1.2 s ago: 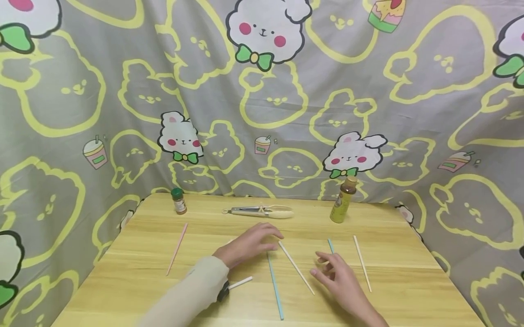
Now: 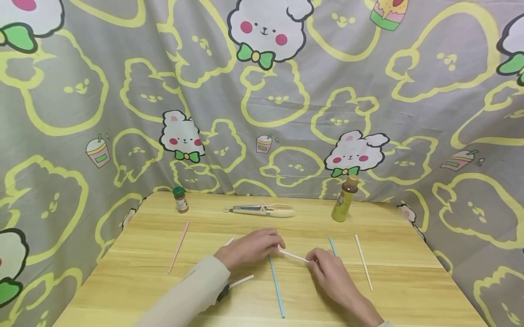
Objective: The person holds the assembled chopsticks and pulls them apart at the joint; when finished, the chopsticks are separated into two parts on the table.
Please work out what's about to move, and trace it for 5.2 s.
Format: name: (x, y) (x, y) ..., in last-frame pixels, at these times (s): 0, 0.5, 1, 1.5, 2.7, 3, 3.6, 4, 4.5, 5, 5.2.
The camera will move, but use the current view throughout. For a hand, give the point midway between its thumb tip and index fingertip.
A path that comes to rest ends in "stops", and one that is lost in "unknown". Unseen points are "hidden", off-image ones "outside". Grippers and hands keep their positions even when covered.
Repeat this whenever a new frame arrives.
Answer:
white chopstick half: (281, 251) (276, 258) (273, 263) (271, 264) (224, 241) (227, 234) (246, 224) stops
white chopstick half: (304, 260) (298, 261) (295, 264) (290, 265) (321, 244) (328, 240) (305, 227) (292, 226) (286, 228) stops
left hand: (282, 253) (278, 262) (276, 267) (273, 268) (227, 246) (228, 235) (245, 225) (248, 228) (250, 229) (242, 228) (231, 233)
right hand: (308, 265) (296, 265) (286, 268) (285, 270) unknown

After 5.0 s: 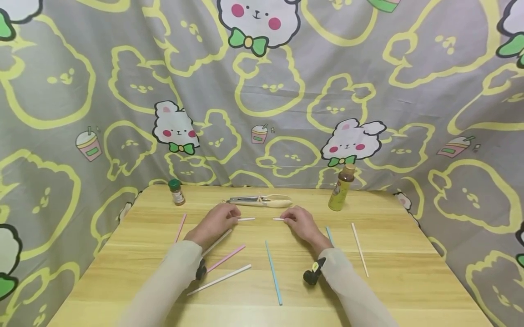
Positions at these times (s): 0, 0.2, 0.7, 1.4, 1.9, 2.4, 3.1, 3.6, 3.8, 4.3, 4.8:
white chopstick half: (220, 239) (220, 239) (225, 232) (235, 229) (249, 231) (251, 236) (258, 244) (257, 242) (259, 241) (215, 226) (233, 224)
white chopstick half: (205, 253) (205, 253) (218, 257) (238, 261) (270, 257) (272, 241) (277, 244) (277, 241) (278, 242) (316, 227) (305, 221)
left hand: (238, 220) (228, 226) (228, 233) (235, 214) (244, 223) (248, 234) (262, 247) (261, 245) (260, 246) (219, 228) (234, 227)
right hand: (283, 222) (283, 222) (283, 221) (281, 214) (264, 233) (270, 240) (268, 247) (268, 246) (270, 247) (309, 228) (303, 223)

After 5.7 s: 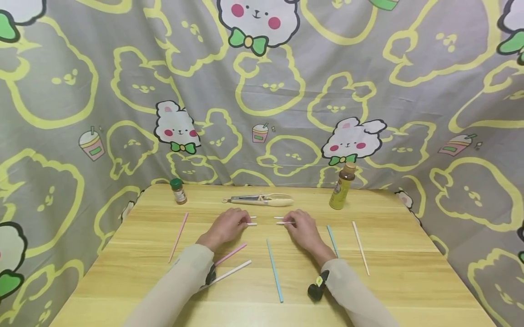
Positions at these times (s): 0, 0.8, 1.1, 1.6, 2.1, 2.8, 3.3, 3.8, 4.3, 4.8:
pink chopstick half: (232, 253) (232, 253) (232, 253) (232, 253) (232, 234) (256, 231) (255, 222) (253, 234) (258, 241) (261, 242)
pink chopstick half: (219, 263) (219, 263) (219, 263) (219, 263) (204, 258) (266, 267) (276, 240) (273, 238) (277, 241) (277, 244)
left hand: (248, 227) (246, 228) (244, 233) (248, 248) (247, 227) (252, 213) (247, 214) (251, 232) (260, 244) (264, 246)
right hand: (285, 225) (281, 226) (282, 226) (282, 226) (282, 225) (273, 228) (272, 237) (275, 241) (274, 244) (272, 245)

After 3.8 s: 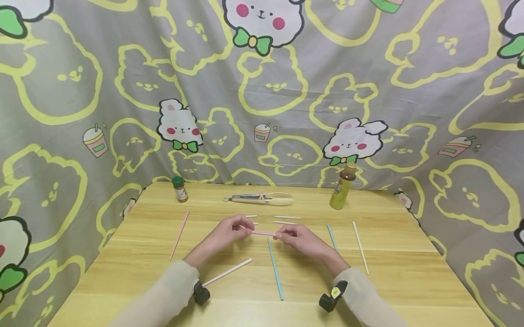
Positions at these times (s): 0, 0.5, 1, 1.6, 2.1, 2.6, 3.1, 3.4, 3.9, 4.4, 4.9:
pink chopstick half: (255, 233) (260, 239) (262, 240) (261, 239) (262, 238) (231, 228) (238, 228) (245, 227) (248, 230) stops
pink chopstick half: (278, 235) (281, 239) (282, 241) (281, 240) (281, 239) (314, 228) (305, 225) (300, 226) (287, 231) stops
left hand: (252, 231) (261, 243) (266, 244) (270, 244) (268, 242) (238, 230) (242, 231) (246, 229) (249, 232) (247, 233) (225, 223)
right hand: (277, 239) (275, 243) (274, 244) (273, 244) (274, 242) (305, 229) (301, 227) (295, 227) (284, 233) stops

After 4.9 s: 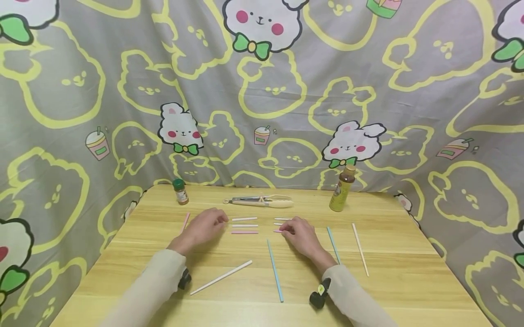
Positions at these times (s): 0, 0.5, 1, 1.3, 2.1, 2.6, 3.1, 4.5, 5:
pink chopstick half: (186, 222) (183, 225) (189, 222) (195, 221) (236, 219) (251, 229) (259, 238) (250, 235) (236, 236)
pink chopstick half: (175, 250) (174, 251) (177, 248) (188, 248) (259, 237) (273, 236) (278, 237) (284, 234) (303, 235)
left hand: (225, 225) (186, 218) (189, 220) (197, 211) (237, 219) (246, 228) (260, 240) (254, 238) (241, 237)
right hand: (281, 234) (281, 234) (282, 234) (281, 234) (274, 227) (270, 237) (270, 242) (285, 238) (299, 236)

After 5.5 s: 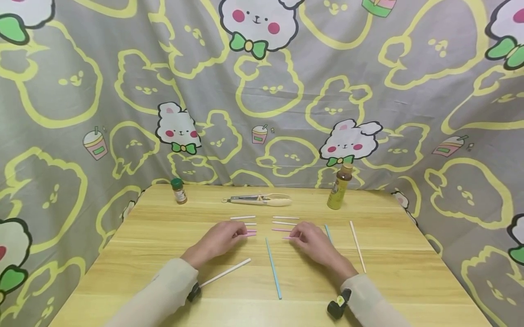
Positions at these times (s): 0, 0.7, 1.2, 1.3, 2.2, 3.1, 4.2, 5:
pink chopstick half: (292, 238) (282, 236) stops
blue chopstick half: (269, 253) (269, 253) (269, 253) (269, 253) (275, 269) (289, 259) (285, 249) (293, 239)
blue chopstick half: (277, 283) (277, 283) (277, 283) (277, 283) (279, 298) (273, 264) (266, 248) (254, 242)
left hand: (246, 239) (242, 240) (244, 240) (244, 240) (268, 270) (273, 271) (271, 255) (253, 246)
right hand: (291, 241) (280, 238) (277, 239) (274, 240) (273, 267) (289, 261) (279, 253) (293, 243)

